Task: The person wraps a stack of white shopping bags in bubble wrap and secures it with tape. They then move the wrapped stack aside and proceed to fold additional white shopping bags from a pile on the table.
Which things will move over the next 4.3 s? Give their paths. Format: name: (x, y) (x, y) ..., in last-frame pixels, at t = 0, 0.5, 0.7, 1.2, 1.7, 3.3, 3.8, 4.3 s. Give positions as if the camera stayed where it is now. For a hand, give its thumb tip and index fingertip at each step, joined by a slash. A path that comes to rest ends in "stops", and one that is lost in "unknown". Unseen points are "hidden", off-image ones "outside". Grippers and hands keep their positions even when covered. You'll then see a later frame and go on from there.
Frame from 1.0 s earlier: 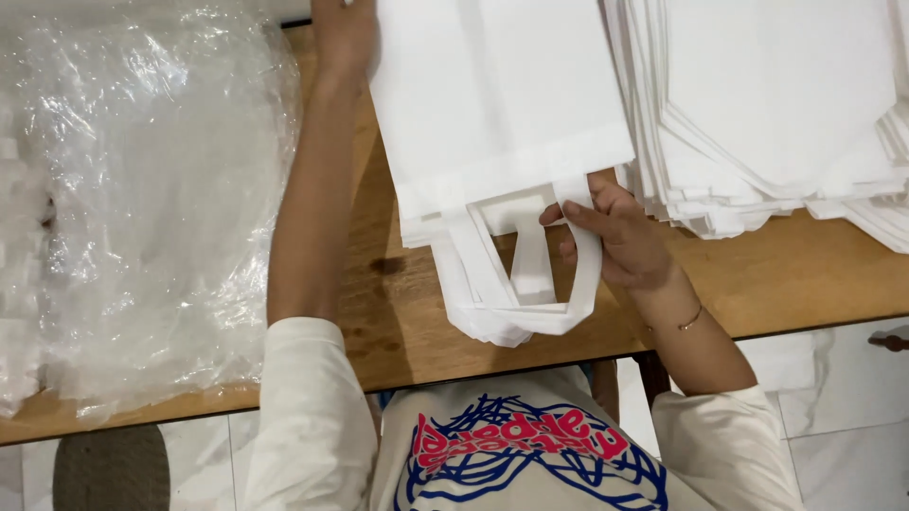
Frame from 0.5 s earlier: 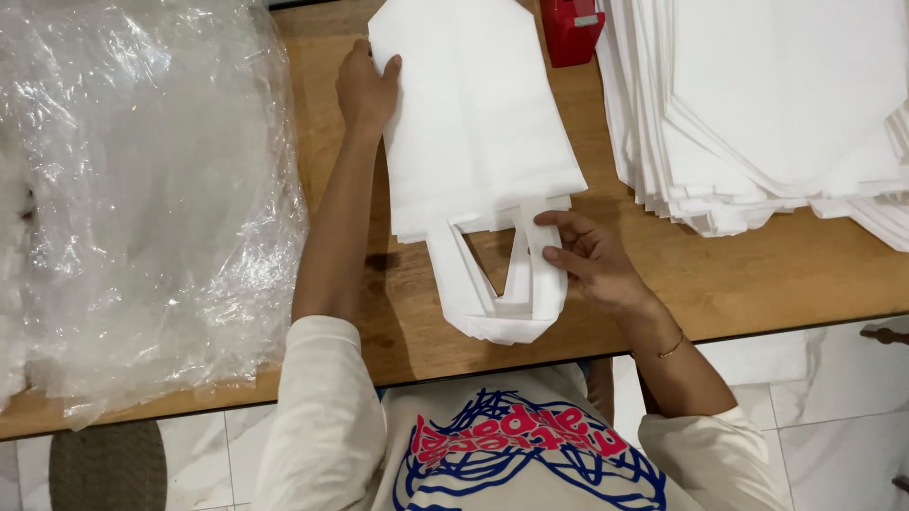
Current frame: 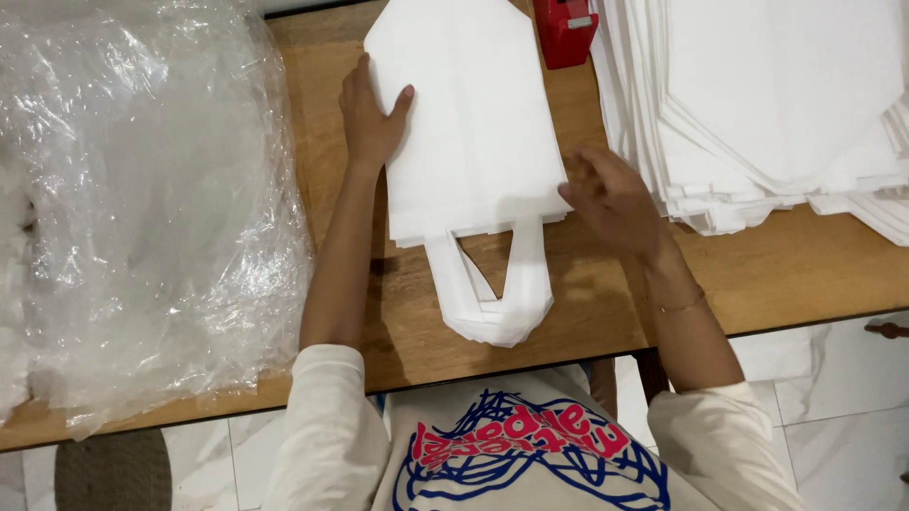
white shopping bag: (467, 121) (462, 112) (462, 112) (464, 109) (463, 111) (492, 114) stops
white shopping bag: (781, 68) (781, 68) (781, 68) (781, 68) (781, 68) (811, 91) (507, 39) (458, 76)
left hand: (404, 88)/(364, 54) (416, 114)/(370, 80) (417, 115)/(371, 78) (420, 112)/(370, 74) (418, 109)/(364, 73) (697, 53)/(706, 52) unknown
right hand: (561, 186)/(558, 153) (533, 116)/(545, 83) (533, 113)/(546, 84) (536, 95)/(544, 72) (540, 94)/(545, 71) outside (613, 160)/(627, 56) (533, 218)/(545, 187)

